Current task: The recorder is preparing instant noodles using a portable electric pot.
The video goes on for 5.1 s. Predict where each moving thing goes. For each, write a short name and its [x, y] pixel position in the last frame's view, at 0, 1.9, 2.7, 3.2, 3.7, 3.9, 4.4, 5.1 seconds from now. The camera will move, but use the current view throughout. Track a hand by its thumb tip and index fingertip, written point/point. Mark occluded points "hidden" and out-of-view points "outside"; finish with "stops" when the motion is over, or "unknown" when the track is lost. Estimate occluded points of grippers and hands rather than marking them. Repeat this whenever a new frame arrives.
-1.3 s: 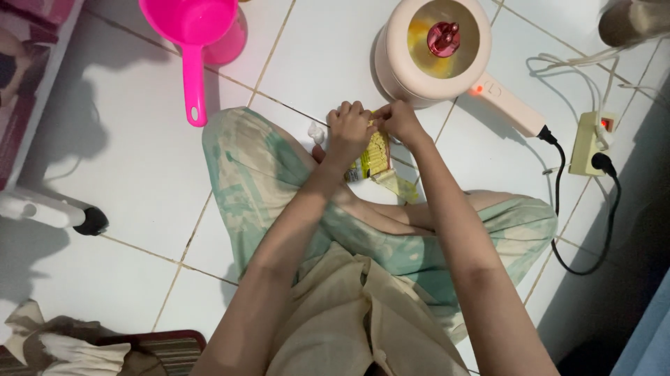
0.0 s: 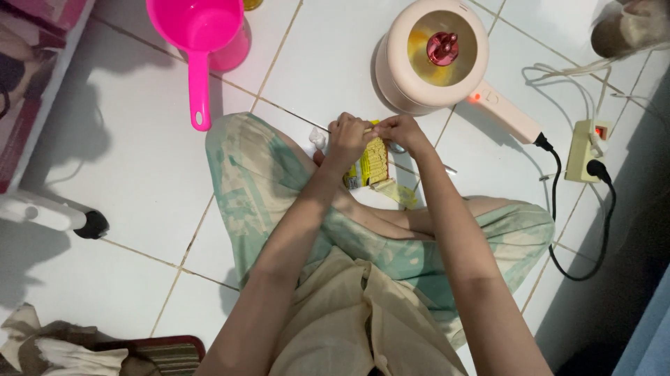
metal spoon: [421, 158] [421, 158] [403, 158] [404, 156] [401, 158] [400, 154] [421, 156] [486, 79]
pink-rimmed glass pot lid with red knob: [440, 49] [440, 49] [434, 52] [432, 47] [434, 46] [435, 44] [432, 35] [439, 32]
left hand: [379, 133]/[371, 126] [366, 131]/[362, 128] [433, 66]/[434, 42] [438, 51]/[441, 39] [441, 54]/[440, 38] [444, 52]/[442, 35] [442, 42]/[437, 27] [446, 40]/[445, 25]
right hand: [376, 131]/[376, 130] [470, 349]/[477, 337] [424, 178]/[428, 173] [421, 177]/[424, 174] [423, 176]/[425, 173] [420, 177]/[423, 172] [438, 177]/[435, 179] [519, 82]/[511, 87]

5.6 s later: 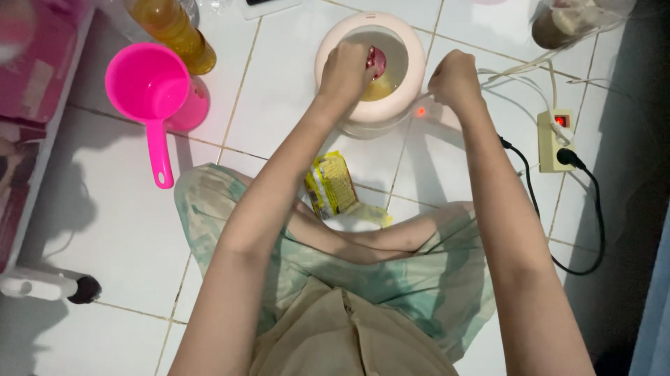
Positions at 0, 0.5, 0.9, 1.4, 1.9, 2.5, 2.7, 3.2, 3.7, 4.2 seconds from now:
metal spoon: [426, 86] [413, 101] [404, 95] [391, 104] [414, 86] [382, 122] [402, 107] [456, 122] [468, 123] [460, 127]
pink-rimmed glass pot lid with red knob: [370, 65] [367, 61] [361, 52] [359, 54] [359, 54] [354, 54] [361, 57] [369, 82] stops
left hand: [375, 68]/[370, 53] [371, 66]/[365, 51] [365, 55]/[356, 43] [364, 58]/[354, 45] [362, 56]/[352, 46] [356, 55]/[349, 46] [364, 61]/[360, 53] [375, 83]/[373, 78] [379, 82]/[377, 74] [372, 73]/[375, 72]
right hand: [438, 81]/[436, 82] [415, 87]/[414, 95] [415, 84]/[411, 91] [399, 85]/[393, 89] [430, 86]/[426, 87] [397, 138]/[387, 120] [421, 123]/[417, 115] [479, 138]/[477, 134] [495, 147]/[492, 143] [485, 153]/[481, 149]

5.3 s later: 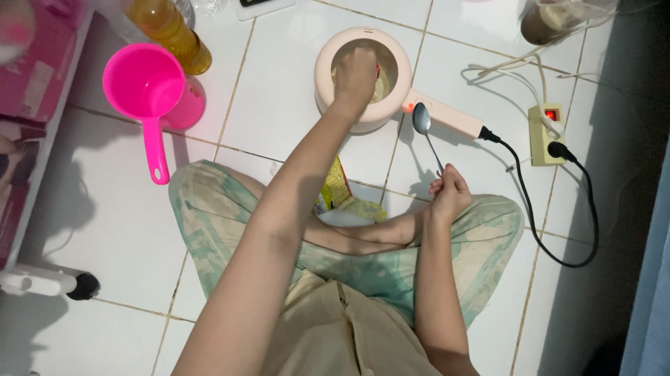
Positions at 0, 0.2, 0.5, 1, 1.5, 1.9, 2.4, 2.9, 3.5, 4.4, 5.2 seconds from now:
metal spoon: [430, 143] [430, 144] [430, 142] [429, 142] [427, 145] [406, 160] [389, 168] [385, 169] [384, 169] [382, 165] [375, 164]
left hand: [363, 66]/[369, 63] [364, 64]/[370, 62] [364, 66]/[369, 63] [367, 63]/[370, 63] [365, 63]/[369, 63] [364, 61]/[368, 63] [368, 65]/[372, 64] [371, 68]/[376, 67] [370, 72]/[362, 65] outside [322, 289]/[331, 307]
right hand: [449, 169]/[448, 164] [448, 169]/[447, 165] [449, 168]/[447, 164] [447, 168]/[446, 165] [446, 171]/[444, 168] [427, 179]/[425, 176] [412, 179]/[410, 178] [409, 180]/[406, 179] [408, 179]/[406, 178] [407, 176]/[404, 174] [403, 175]/[400, 173]

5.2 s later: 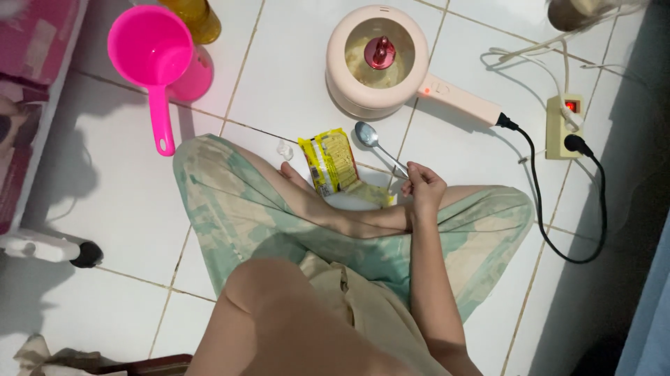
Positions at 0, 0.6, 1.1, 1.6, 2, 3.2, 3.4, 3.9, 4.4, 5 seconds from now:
metal spoon: [385, 154] [386, 159] [360, 154] [332, 140] [338, 137] [339, 138] [340, 136] [341, 137] [344, 134] [378, 143]
left hand: [351, 265]/[352, 287] [350, 163]/[355, 169] [377, 173]/[378, 182] [344, 158]/[351, 161] [350, 157]/[358, 163] [353, 158]/[360, 164] [353, 158]/[360, 164] [353, 158]/[361, 162] [357, 156]/[364, 162] [375, 172]/[376, 173]
right hand: [413, 166]/[410, 164] [412, 171]/[407, 169] [383, 172]/[379, 171] [412, 167]/[400, 174] [570, 151]/[554, 160] [537, 144]/[540, 133] [537, 143]/[539, 134] [531, 145]/[538, 133] [509, 154]/[519, 142] [373, 158]/[363, 160]

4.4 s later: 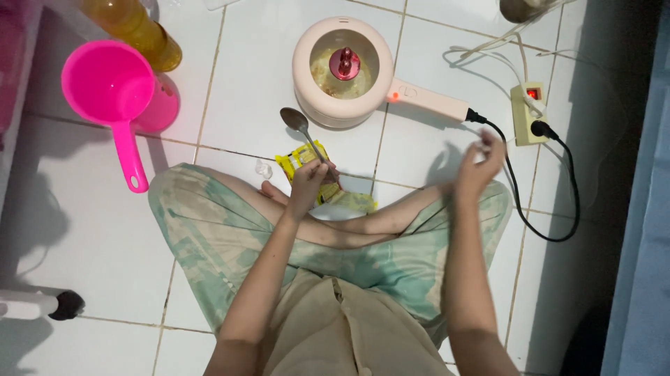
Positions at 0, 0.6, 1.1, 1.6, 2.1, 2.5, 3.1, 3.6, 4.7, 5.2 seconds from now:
metal spoon: [311, 143] [346, 149] [435, 135] [420, 106] [390, 118] [390, 144] [405, 139] [397, 137] [385, 140] [399, 137]
left hand: [326, 164]/[334, 169] [346, 178]/[347, 178] [248, 137]/[269, 143] [289, 137]/[299, 154] [303, 128]/[309, 152] [290, 141]/[300, 163] [274, 126]/[288, 151] [286, 142]/[297, 160] [285, 156]/[300, 155] [282, 158]/[294, 156]
right hand: [472, 146]/[480, 133] [342, 164]/[333, 167] [428, 150]/[412, 153] [415, 133]/[395, 138] [394, 142]/[377, 148] [392, 162]/[378, 167] [406, 155]/[391, 161] [400, 154]/[385, 160] [387, 165]/[371, 172] [403, 154]/[389, 162]

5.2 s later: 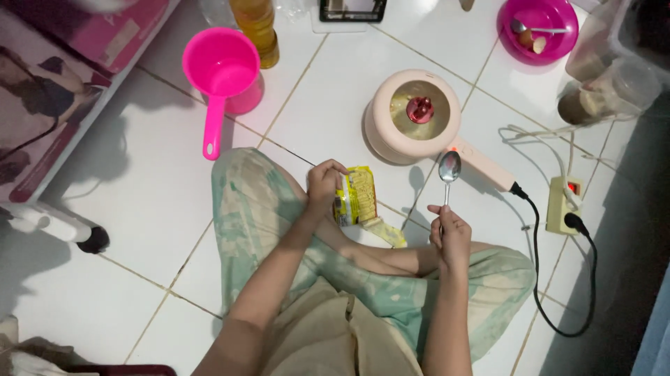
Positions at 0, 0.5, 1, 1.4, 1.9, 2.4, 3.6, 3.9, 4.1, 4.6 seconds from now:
metal spoon: [447, 191] [428, 202] [406, 205] [429, 187] [443, 187] [466, 187] [434, 203] [442, 200] [435, 198] [430, 180]
left hand: [334, 173]/[345, 175] [331, 173]/[343, 177] [333, 176]/[345, 177] [337, 170]/[329, 148] [361, 183]/[372, 152] [360, 187]/[364, 149] [369, 189]/[376, 147] [360, 188]/[368, 147] stops
right hand: [447, 207]/[429, 210] [427, 218]/[410, 221] [407, 217]/[392, 222] [428, 206]/[410, 209] [440, 204]/[424, 206] [465, 207]/[445, 209] [434, 218]/[416, 219] [440, 219]/[421, 220] [434, 216]/[416, 217] [432, 200]/[414, 203]

